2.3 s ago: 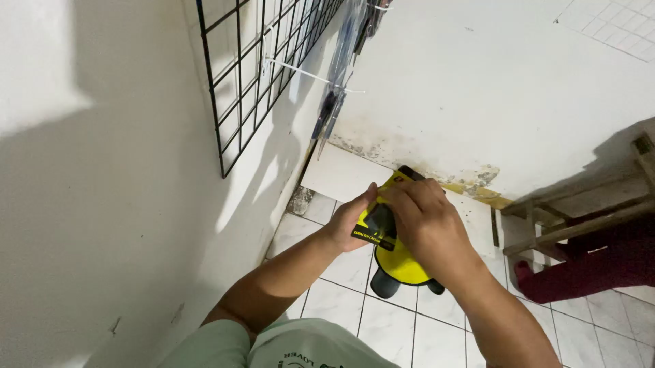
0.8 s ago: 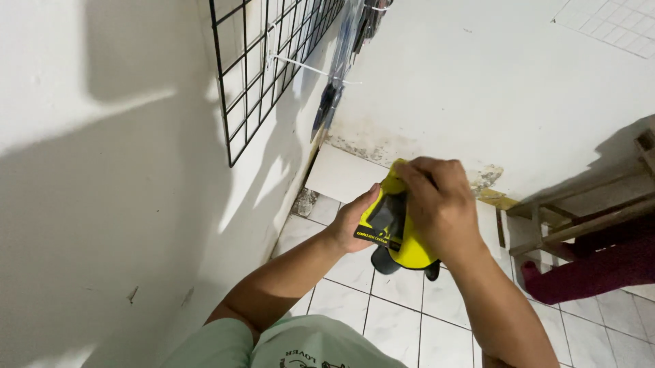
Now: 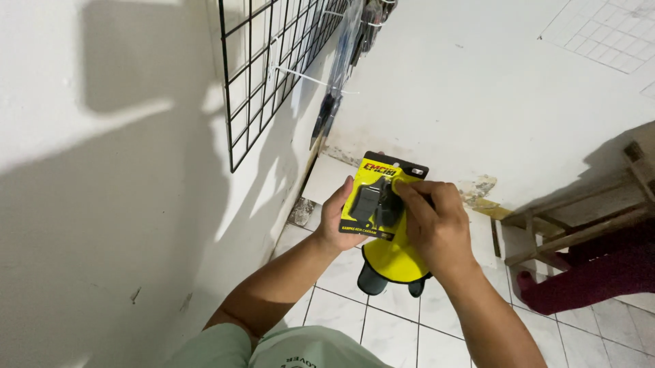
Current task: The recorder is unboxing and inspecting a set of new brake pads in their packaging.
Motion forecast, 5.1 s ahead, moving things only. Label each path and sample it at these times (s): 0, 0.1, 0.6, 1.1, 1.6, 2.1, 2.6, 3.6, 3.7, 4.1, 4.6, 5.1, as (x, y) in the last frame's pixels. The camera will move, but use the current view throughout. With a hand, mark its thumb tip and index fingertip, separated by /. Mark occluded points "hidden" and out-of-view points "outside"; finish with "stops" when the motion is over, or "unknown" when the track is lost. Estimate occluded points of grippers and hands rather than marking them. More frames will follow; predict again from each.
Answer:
yellow and black brake pad package: (380, 198) (380, 201) (380, 187) (385, 176) (384, 177) (382, 179) (391, 177) (390, 172) (383, 174) (369, 168) (379, 178) (380, 177)
yellow and grey cleaning cloth: (397, 256) (400, 249) (390, 249) (373, 242) (366, 234) (343, 240) (355, 246) (353, 243) (345, 246) (348, 239) (353, 250) (357, 254)
left hand: (348, 176)/(386, 173) (355, 180)/(391, 178) (349, 171)/(384, 164) (355, 157)/(389, 159) (352, 156)/(387, 167) (351, 154)/(384, 167) (350, 160)/(389, 170) (345, 160)/(392, 165) (345, 154)/(389, 162) (343, 148)/(377, 149) (348, 156)/(382, 165) (350, 157)/(386, 158)
right hand: (410, 192)/(398, 186) (414, 185)/(404, 180) (415, 196)/(402, 187) (396, 211)/(382, 200) (370, 206)/(359, 206) (352, 209)/(338, 204) (376, 188)/(367, 187) (367, 181)/(364, 178) (360, 191)/(354, 186) (364, 208)/(356, 208) (371, 215)/(361, 214) (377, 216)/(370, 215)

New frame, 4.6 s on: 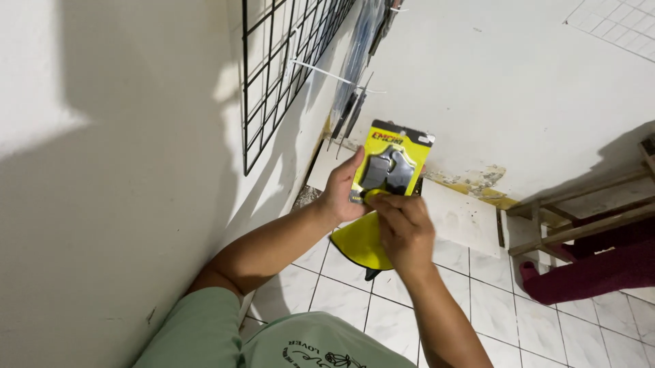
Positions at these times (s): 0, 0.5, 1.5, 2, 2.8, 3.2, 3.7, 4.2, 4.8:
yellow and black brake pad package: (390, 167) (392, 166) (389, 172) (392, 183) (394, 181) (388, 178) (393, 185) (389, 177) (390, 182)
yellow and grey cleaning cloth: (362, 240) (367, 244) (360, 253) (372, 247) (376, 248) (363, 255) (375, 252) (363, 255) (368, 257)
left hand: (358, 144)/(393, 154) (360, 145)/(398, 146) (360, 173)/(388, 135) (367, 183)/(397, 151) (368, 182)/(397, 148) (362, 177)/(393, 148) (368, 186)/(396, 154) (358, 164)/(393, 155) (360, 178)/(394, 165)
right hand: (381, 205)/(371, 204) (388, 206)/(381, 205) (387, 199)/(393, 196) (404, 184)/(408, 183) (400, 187)/(404, 185) (389, 201)/(392, 199) (403, 189)/(405, 187) (377, 214)/(377, 209) (389, 207)/(391, 206)

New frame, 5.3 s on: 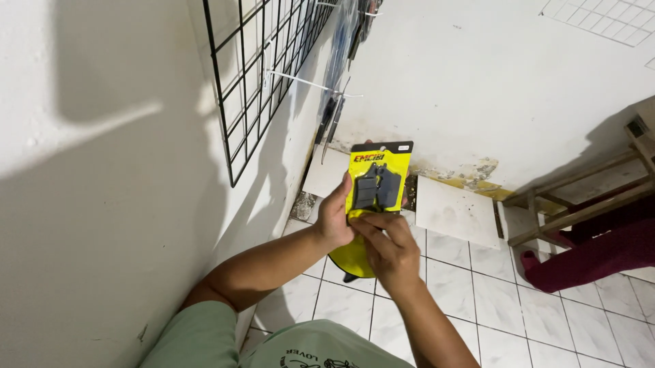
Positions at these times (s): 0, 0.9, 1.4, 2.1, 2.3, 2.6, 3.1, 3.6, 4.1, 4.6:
yellow and black brake pad package: (378, 183) (385, 192) (383, 193) (378, 200) (370, 203) (387, 190) (375, 166) (389, 180) (391, 196) (383, 182)
yellow and grey cleaning cloth: (353, 256) (382, 251) (382, 250) (392, 245) (390, 240) (386, 239) (365, 227) (371, 244) (410, 251) (371, 253)
left hand: (352, 175)/(378, 159) (356, 177)/(391, 173) (354, 170)/(394, 163) (355, 176)/(389, 191) (353, 181)/(383, 191) (355, 166)/(394, 176) (368, 180)/(354, 155) (378, 197)/(370, 174) (382, 213)/(386, 185) (377, 204)/(380, 183)
right hand: (364, 224)/(353, 224) (421, 198)/(424, 186) (420, 192)/(419, 190) (404, 183)/(403, 177) (393, 190)/(404, 171) (424, 179)/(435, 172) (380, 199)/(388, 196) (399, 198)/(406, 198) (420, 192)/(429, 188) (402, 197)/(409, 196)

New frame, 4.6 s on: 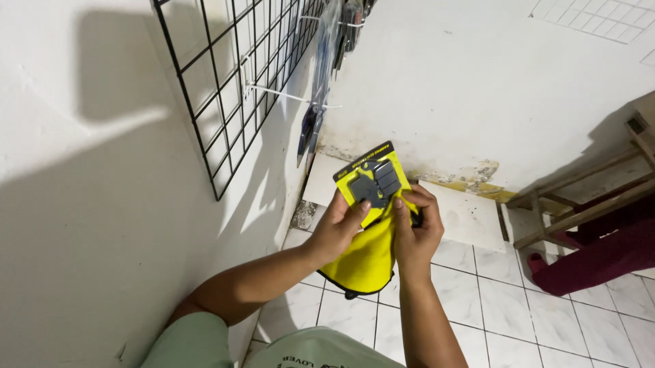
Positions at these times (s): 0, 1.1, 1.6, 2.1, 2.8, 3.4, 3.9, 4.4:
yellow and black brake pad package: (375, 185) (375, 191) (369, 182) (371, 185) (376, 196) (379, 195) (383, 194) (387, 197)
yellow and grey cleaning cloth: (365, 258) (367, 266) (353, 269) (364, 259) (378, 260) (373, 266) (369, 274) (370, 272)
left hand: (368, 208)/(371, 187) (362, 213)/(366, 196) (360, 206)/(361, 187) (362, 206)/(364, 186) (368, 218)/(372, 202) (371, 220)/(375, 204) (377, 221)/(381, 205) (376, 219)/(381, 205)
right hand: (395, 200)/(401, 199) (390, 210)/(399, 209) (370, 217)/(374, 217) (383, 215)/(389, 215) (406, 203)/(409, 198) (393, 211)/(402, 214) (390, 216)/(398, 214) (394, 215)/(404, 225)

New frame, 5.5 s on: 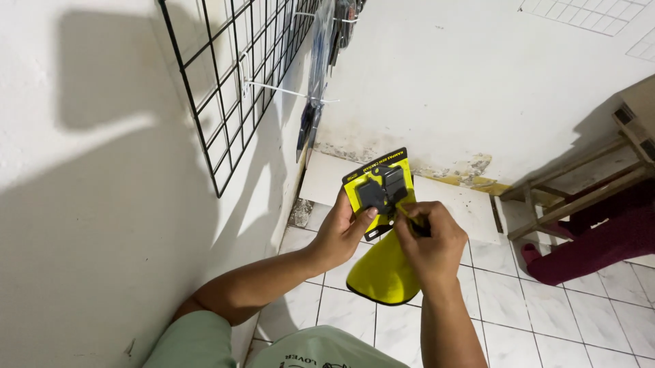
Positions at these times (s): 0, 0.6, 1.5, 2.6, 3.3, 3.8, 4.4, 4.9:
yellow and black brake pad package: (381, 192) (385, 190) (391, 200) (413, 204) (387, 192) (390, 188) (388, 211) (390, 203)
yellow and grey cleaning cloth: (387, 268) (378, 265) (404, 261) (402, 251) (371, 247) (384, 241) (396, 248) (393, 250)
left hand: (373, 212)/(375, 194) (370, 206)/(351, 155) (367, 209)/(359, 156) (380, 215)/(393, 174) (375, 210)/(366, 170) (378, 207)/(369, 172) (377, 236)/(382, 194) (383, 230)/(379, 195)
right hand: (401, 212)/(412, 216) (406, 216)/(415, 214) (426, 192)/(433, 200) (460, 199)/(461, 187) (405, 221)/(410, 206) (411, 204)/(414, 202) (429, 196)/(422, 205) (434, 227)/(418, 211)

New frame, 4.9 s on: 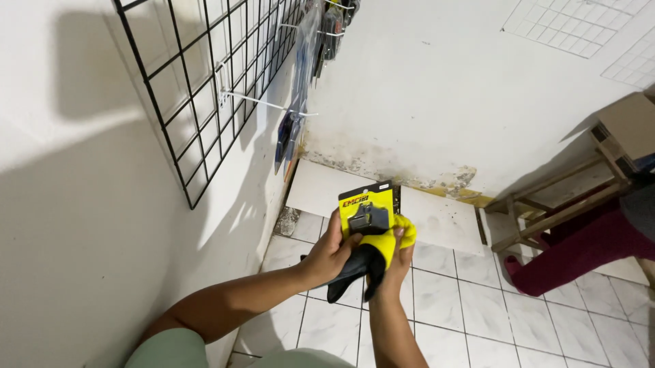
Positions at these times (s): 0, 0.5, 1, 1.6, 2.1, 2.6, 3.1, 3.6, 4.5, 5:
yellow and black brake pad package: (367, 212) (372, 213) (363, 192) (384, 189) (379, 199) (381, 197) (374, 191) (378, 196) (383, 193) (390, 195)
yellow and grey cleaning cloth: (370, 258) (365, 265) (464, 248) (385, 211) (383, 210) (382, 216) (374, 210) (373, 219) (380, 234) (384, 232)
left hand: (360, 238)/(356, 204) (361, 232)/(373, 228) (330, 174)/(382, 176) (351, 180)/(385, 189) (344, 192)/(379, 198) (348, 189)/(383, 196) (338, 184)/(373, 195) (345, 186)/(379, 192) (343, 181)/(380, 177) (348, 185)/(386, 184)
right hand: (410, 235)/(395, 219) (395, 235)/(393, 219) (500, 240)/(516, 237) (361, 223)/(378, 198) (362, 229)/(384, 206) (351, 233)/(387, 204) (349, 227)/(382, 198) (351, 235)/(379, 208) (346, 251)/(378, 223) (350, 242)/(389, 217)

